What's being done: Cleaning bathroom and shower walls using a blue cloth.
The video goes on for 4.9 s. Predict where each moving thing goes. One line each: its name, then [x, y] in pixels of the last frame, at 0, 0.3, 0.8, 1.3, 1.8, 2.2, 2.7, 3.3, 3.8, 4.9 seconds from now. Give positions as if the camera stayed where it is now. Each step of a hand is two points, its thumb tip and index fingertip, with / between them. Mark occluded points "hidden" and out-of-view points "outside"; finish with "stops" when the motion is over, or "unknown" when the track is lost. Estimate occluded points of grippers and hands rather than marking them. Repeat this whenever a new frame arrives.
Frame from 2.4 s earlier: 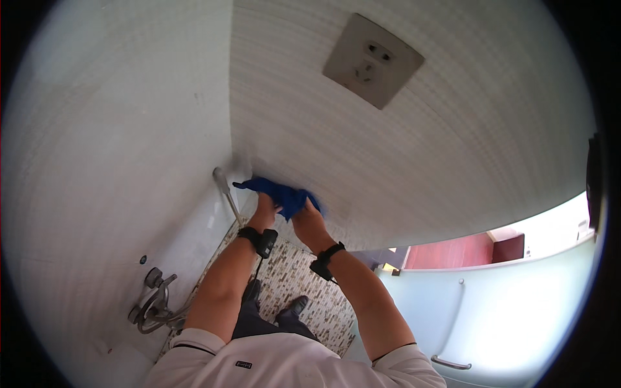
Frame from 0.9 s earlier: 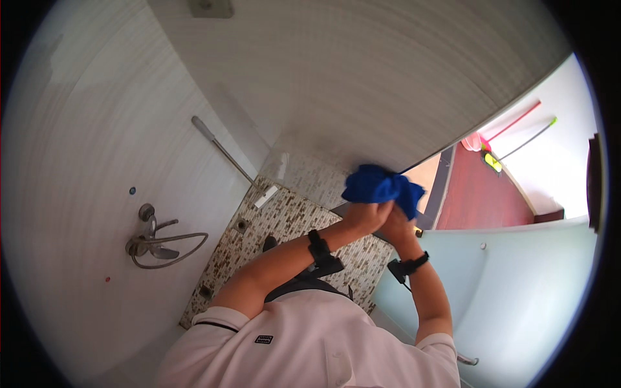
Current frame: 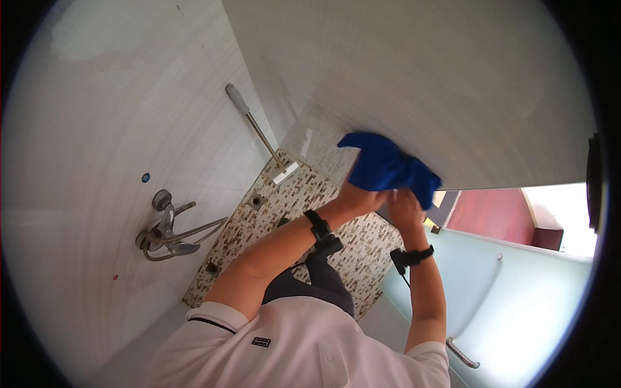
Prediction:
blue cleaning cloth: [391, 167] [409, 129] [333, 146] [385, 167] [349, 122] [337, 148] [287, 90] [298, 147] [311, 144] [335, 179]
left hand: [390, 181]/[398, 166] [402, 147]/[413, 127] [334, 145]/[337, 138] [377, 181]/[386, 172] [344, 129]/[348, 120] [338, 157]/[344, 146] [290, 89]/[288, 81] [300, 155]/[301, 150] [317, 149]/[317, 141] [333, 174]/[336, 175]
right hand: [390, 194]/[397, 178] [398, 154]/[410, 137] [339, 154]/[341, 143] [382, 172]/[395, 166] [350, 135]/[357, 129] [343, 160]/[343, 151] [294, 115]/[293, 102] [306, 158]/[302, 149] [317, 158]/[317, 149] [341, 195]/[342, 190]

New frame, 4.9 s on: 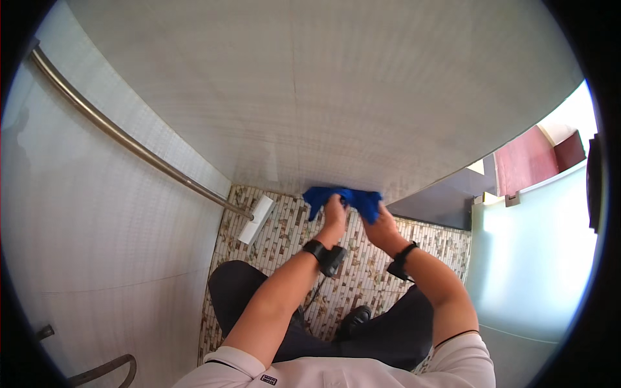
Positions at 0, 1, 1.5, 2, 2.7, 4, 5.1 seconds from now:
blue cleaning cloth: [343, 200] [344, 200] [468, 119] [399, 202] [349, 200] [461, 44] [366, 160]
left hand: [336, 192]/[341, 192] [340, 212]/[337, 207] [465, 155]/[481, 113] [395, 219]/[402, 211] [348, 222]/[355, 213] [395, 73]/[386, 4] [360, 187]/[354, 162]
right hand: [362, 221]/[360, 211] [362, 219]/[359, 206] [460, 150]/[475, 121] [374, 206]/[381, 194] [336, 210]/[334, 201] [422, 69]/[440, 20] [378, 182]/[370, 143]

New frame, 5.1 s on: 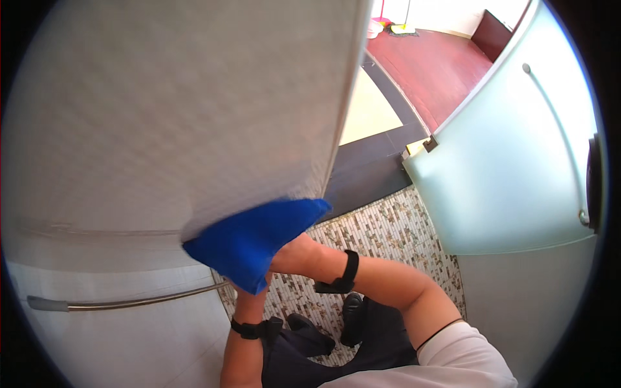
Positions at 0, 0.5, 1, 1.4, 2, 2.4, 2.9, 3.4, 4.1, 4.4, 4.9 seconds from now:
blue cleaning cloth: [252, 238] [251, 206] hidden hidden hidden hidden hidden hidden hidden hidden hidden
left hand: [266, 247]/[253, 234] [235, 254]/[172, 219] unknown
right hand: [257, 257]/[238, 241] [275, 245]/[258, 201] unknown

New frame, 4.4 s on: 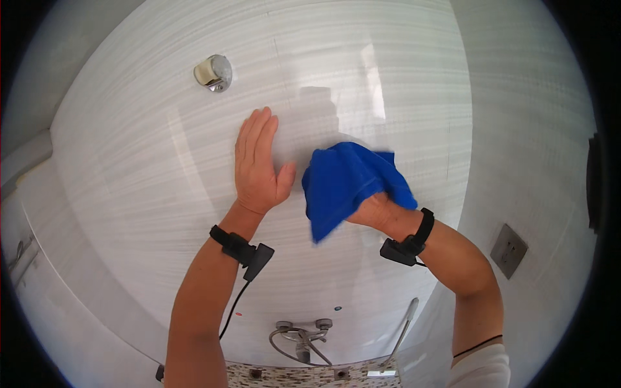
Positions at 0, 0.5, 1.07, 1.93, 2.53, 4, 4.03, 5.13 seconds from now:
blue cleaning cloth: [351, 182] [327, 87] [454, 147] [375, 268] [426, 246] [233, 179] [234, 183] [448, 238]
left hand: [290, 156]/[277, 119] [291, 148]/[267, 111] [298, 150]/[287, 113] [297, 149]/[285, 112] [306, 146]/[296, 108] [196, 200]/[183, 175] [194, 201]/[182, 176] [202, 203]/[188, 179]
right hand: [322, 184]/[316, 166] [294, 76]/[299, 51] [441, 141]/[460, 118] [348, 276]/[363, 263] [397, 245]/[427, 233] [208, 207]/[200, 176] [210, 215]/[200, 185] [437, 237]/[447, 226]

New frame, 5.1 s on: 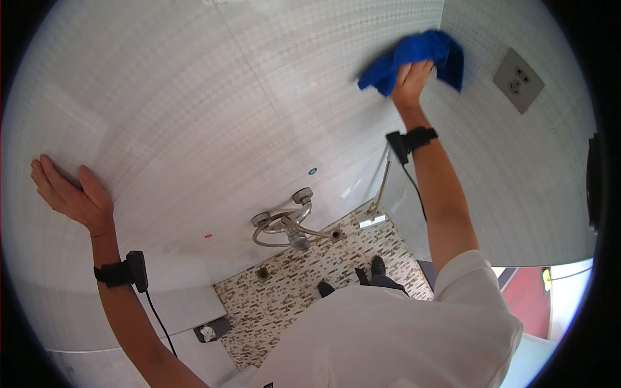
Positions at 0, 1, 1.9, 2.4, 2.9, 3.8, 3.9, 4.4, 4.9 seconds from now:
blue cleaning cloth: [415, 58] [339, 186] [340, 204] [423, 283] [435, 320] hidden hidden hidden hidden
long-handled floor brush: [383, 181] [383, 181] [383, 181] [383, 181] [390, 181] [342, 265] [340, 272] [337, 275] [328, 265]
left hand: [78, 163]/[45, 153] [83, 164]/[46, 156] [84, 168]/[50, 173] [284, 193]/[261, 162] [387, 152]/[388, 144] [308, 297]/[302, 299] [306, 313]/[297, 315] [299, 318]/[287, 320] [269, 327]/[258, 329]
right hand: [401, 58]/[409, 45] [321, 203]/[320, 196] [322, 213]/[320, 206] [421, 281]/[422, 283] [434, 313]/[436, 314] unknown

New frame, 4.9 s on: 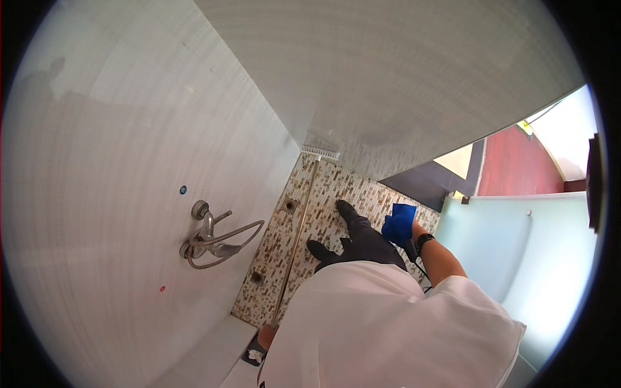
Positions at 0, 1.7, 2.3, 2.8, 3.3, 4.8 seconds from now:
blue cleaning cloth: hidden hidden [402, 219] [404, 222] [395, 217] [394, 208]
long-handled floor brush: [297, 238] [303, 228] [304, 225] [293, 274] [262, 286] [221, 264]
left hand: [282, 323]/[274, 330] [293, 282]/[287, 285] [292, 278]/[290, 280] [289, 323]/[287, 331] [245, 322]/[237, 331] [192, 266]/[193, 271]

